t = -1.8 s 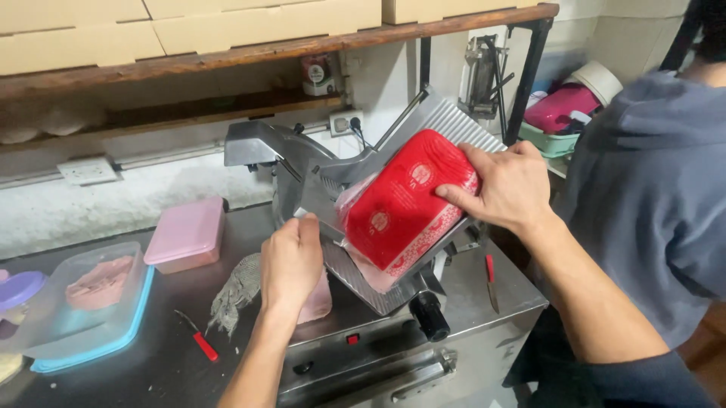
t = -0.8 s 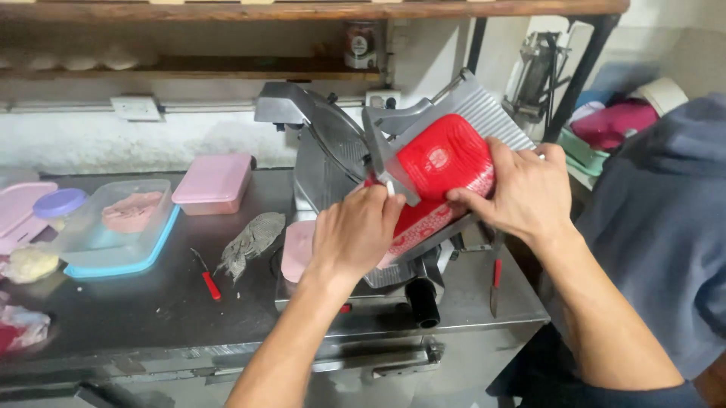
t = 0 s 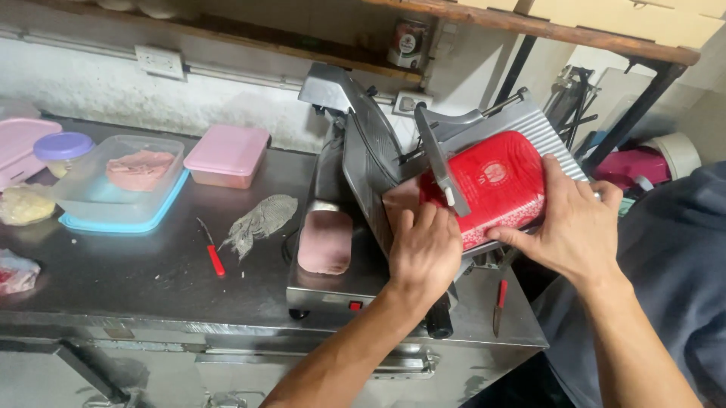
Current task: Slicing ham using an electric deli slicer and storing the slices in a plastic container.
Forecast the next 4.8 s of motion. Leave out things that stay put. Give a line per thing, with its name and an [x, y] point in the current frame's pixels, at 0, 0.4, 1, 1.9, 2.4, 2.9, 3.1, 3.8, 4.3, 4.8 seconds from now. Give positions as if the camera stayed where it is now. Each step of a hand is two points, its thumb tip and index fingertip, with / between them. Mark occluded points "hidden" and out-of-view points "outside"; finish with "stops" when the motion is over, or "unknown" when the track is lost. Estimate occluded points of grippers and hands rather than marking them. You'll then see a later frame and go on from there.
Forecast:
ham block in red wrapper: [476, 190] [462, 189] [445, 171] [441, 141] [438, 128] [428, 115] [426, 111] [438, 123] [439, 132] [440, 137]
ribbed metal slicer carriage: [539, 136] [539, 136] [491, 100] [476, 79] [470, 69] [459, 56] [458, 54] [511, 93] [459, 167] [452, 169]
spiked metal slicer pusher arm: [439, 161] [439, 161] [439, 161] [417, 111] [415, 101] [408, 91] [406, 88] [421, 103] [433, 110] [433, 115]
ham slice: hidden hidden hidden [378, 179] [365, 187] [356, 183] [334, 181] [331, 223] [335, 233] [338, 231]
left hand: [449, 232]/[444, 226] [432, 249]/[433, 225] [309, 216]/[311, 196] [391, 187]/[374, 170] [365, 186]/[361, 181] [343, 179]/[348, 174] [334, 171]/[333, 165] [345, 216]/[352, 210] [350, 218]/[353, 215] [354, 219]/[358, 218]
right hand: [487, 235]/[549, 159] [464, 254]/[491, 174] [463, 230]/[475, 166] [458, 190]/[474, 135] [453, 175]/[473, 126] [446, 155]/[460, 107] [443, 152]/[458, 104] [451, 164]/[470, 119] [461, 163]/[477, 118] [459, 169]/[474, 120]

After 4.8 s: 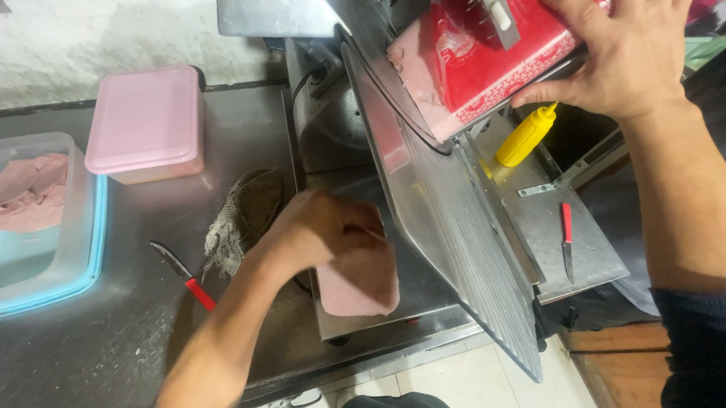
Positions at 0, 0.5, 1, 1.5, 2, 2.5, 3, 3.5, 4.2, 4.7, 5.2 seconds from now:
ham block in red wrapper: [493, 57] [488, 59] [493, 50] [466, 42] [457, 66] [534, 144] [618, 238] [623, 228] [608, 150] [570, 118] [541, 82]
ribbed metal slicer carriage: [505, 104] [503, 109] outside outside outside [677, 40] outside outside outside outside outside
spiked metal slicer pusher arm: [485, 17] [489, 17] [466, 7] outside [411, 21] [478, 102] [557, 189] [557, 189] [547, 93] [506, 83] [478, 33]
ham slice: [357, 270] [354, 260] [340, 276] stops
left hand: [376, 242]/[381, 234] [367, 215]/[363, 206] [319, 203]/[312, 175] [450, 355]/[428, 326] [503, 372]/[466, 337] [530, 383]/[482, 350] [511, 407]/[459, 346] [347, 331]/[316, 292] [358, 224]/[345, 190] [395, 201]/[374, 163] [383, 159]/[391, 144]
right hand: [529, 112]/[563, 13] [526, 112]/[561, 12] [507, 118]/[543, 11] [518, 94]/[499, 83] [515, 116]/[498, 107] [578, 213]/[547, 210] [713, 287]/outside [660, 330]/outside [691, 209]/[714, 126] [606, 206]/[669, 83] [571, 158]/[643, 40]

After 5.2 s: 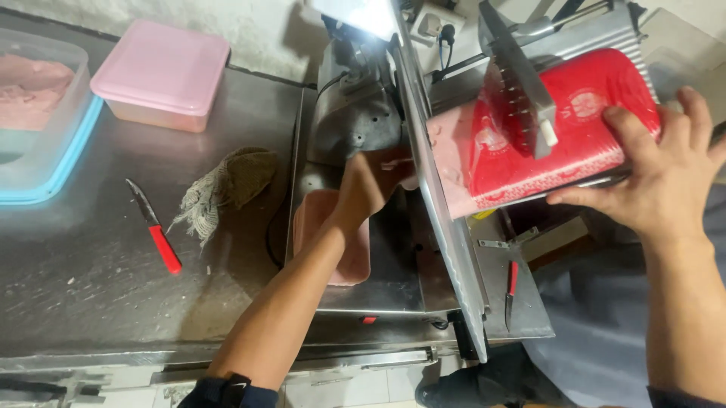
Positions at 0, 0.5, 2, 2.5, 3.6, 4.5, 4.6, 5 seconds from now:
ham block in red wrapper: [544, 134] [531, 104] [531, 91] [538, 93] hidden [574, 234] [574, 234] [571, 242]
ribbed metal slicer carriage: [613, 36] [614, 17] [519, 145] [528, 147] hidden [696, 153] [696, 153] [674, 142]
spiked metal slicer pusher arm: [516, 82] [503, 53] [513, 57] [528, 60] hidden [547, 184] stops
ham slice: [403, 172] [391, 170] [345, 238] [337, 238] stops
left hand: [402, 164]/[410, 155] [380, 159]/[386, 150] [372, 211]/[375, 201] [369, 179]/[360, 162] [488, 370]/[459, 314] [480, 361]/[441, 291] [478, 358]/[442, 288] [478, 369]/[452, 292]
right hand: [553, 195]/[618, 122] [539, 163]/[599, 89] [543, 142]/[600, 75] [551, 148]/[600, 67] unknown

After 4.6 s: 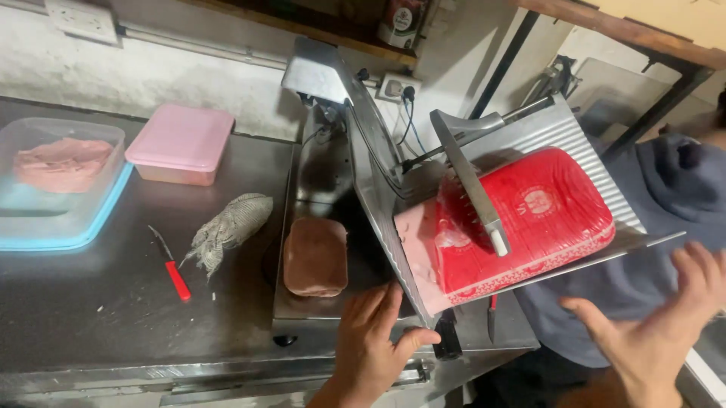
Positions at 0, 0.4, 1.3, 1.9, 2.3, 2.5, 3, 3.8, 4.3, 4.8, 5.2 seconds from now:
ham block in red wrapper: [508, 227] [503, 231] [498, 181] [473, 150] [462, 136] [458, 125] [460, 113] [461, 127] [463, 127] [474, 121] [468, 126]
ribbed metal slicer carriage: [579, 150] [554, 141] [531, 92] [505, 73] [503, 65] [506, 64] [532, 79] [467, 165] [467, 164] [552, 88] [538, 87]
spiked metal slicer pusher arm: [465, 184] [465, 184] [458, 142] [438, 114] [427, 101] [426, 91] [430, 90] [434, 104] [439, 104] [437, 96] [429, 98]
ham slice: hidden hidden hidden [368, 194] [355, 189] [348, 188] [335, 198] [334, 251] [332, 253] [321, 254] [321, 254]
left hand: [438, 338]/[401, 279] [440, 348]/[408, 282] [397, 302]/[396, 276] [367, 184]/[375, 179] [356, 180]/[354, 178] [345, 182]/[347, 178] [337, 178]/[341, 167] [348, 229]/[352, 223] [346, 223]/[342, 214] [330, 197]/[334, 191] [430, 339]/[403, 309]
right hand: [578, 287]/[687, 262] [507, 294]/[570, 202] [502, 242]/[526, 158] [476, 207]/[507, 131] [467, 185]/[494, 117] [461, 176]/[489, 104] [466, 167]/[495, 99] [476, 169]/[502, 104] [479, 165]/[499, 100] [483, 172]/[511, 103] [493, 163]/[521, 154]

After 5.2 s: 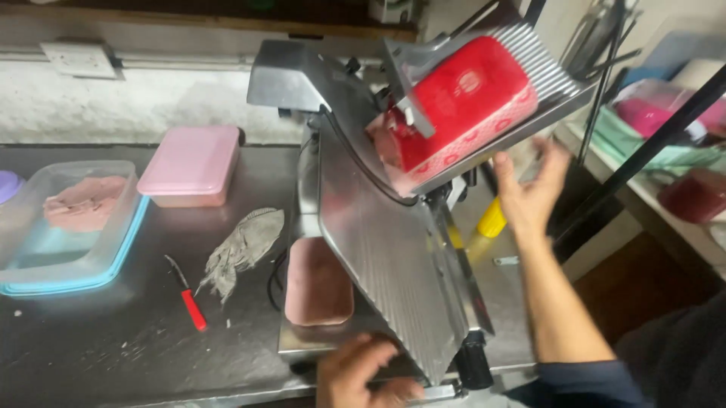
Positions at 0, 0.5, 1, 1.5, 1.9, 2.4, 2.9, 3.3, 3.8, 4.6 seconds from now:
ham block in red wrapper: [456, 116] [445, 110] [488, 165] [515, 236] [496, 234] [497, 197] [490, 154] [468, 130] [453, 107] [454, 111]
ribbed metal slicer carriage: [533, 57] [519, 65] [507, 74] [599, 133] [557, 120] [531, 84] [517, 48] [488, 36] [520, 36] [543, 60]
spiked metal slicer pusher arm: [406, 91] [397, 95] [434, 134] [445, 188] [445, 188] [442, 160] [450, 120] [425, 101] [414, 87] [411, 91]
ham slice: hidden hidden hidden hidden hidden hidden [364, 187] [352, 205] [332, 204] [306, 301]
left hand: [417, 377]/[389, 340] [438, 372]/[405, 346] [446, 365]/[409, 335] [436, 377]/[399, 322] [426, 385]/[380, 307] [423, 400]/[385, 303] [370, 281]/[361, 282] [355, 208]/[356, 196] [325, 201]/[326, 194] [319, 264]/[319, 256]
right hand: [489, 155]/[523, 139] [482, 152]/[460, 151] [534, 211]/[502, 214] [570, 320]/[720, 262] [505, 314]/[587, 204] [515, 265]/[537, 175] [500, 220]/[515, 144] [481, 198]/[496, 109] [471, 165]/[499, 88] [476, 169]/[502, 91]

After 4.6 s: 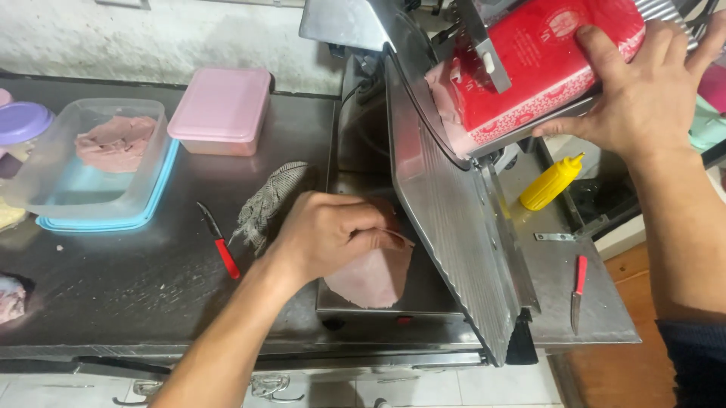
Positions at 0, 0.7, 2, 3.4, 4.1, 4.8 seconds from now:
ham block in red wrapper: [533, 70] [534, 66] [478, 133] [595, 173] [573, 113] [534, 69]
ribbed metal slicer carriage: [660, 11] [663, 6] [603, 65] [667, 29] outside outside
spiked metal slicer pusher arm: [481, 45] [480, 44] [419, 114] [520, 130] [515, 75] [480, 38]
ham slice: [372, 270] [361, 244] [354, 250] stops
ham slice: hidden hidden hidden hidden [427, 150] [398, 165]
left hand: [384, 231]/[383, 223] [379, 205]/[377, 193] [444, 344]/[412, 304] [482, 361]/[458, 290] [417, 177]/[418, 154] [385, 156]/[390, 150]
right hand: [551, 139]/[603, 48] [551, 137]/[603, 47] [532, 179]/[524, 176] [616, 253]/[676, 152] [592, 192]/[638, 86] [548, 138]/[600, 42]

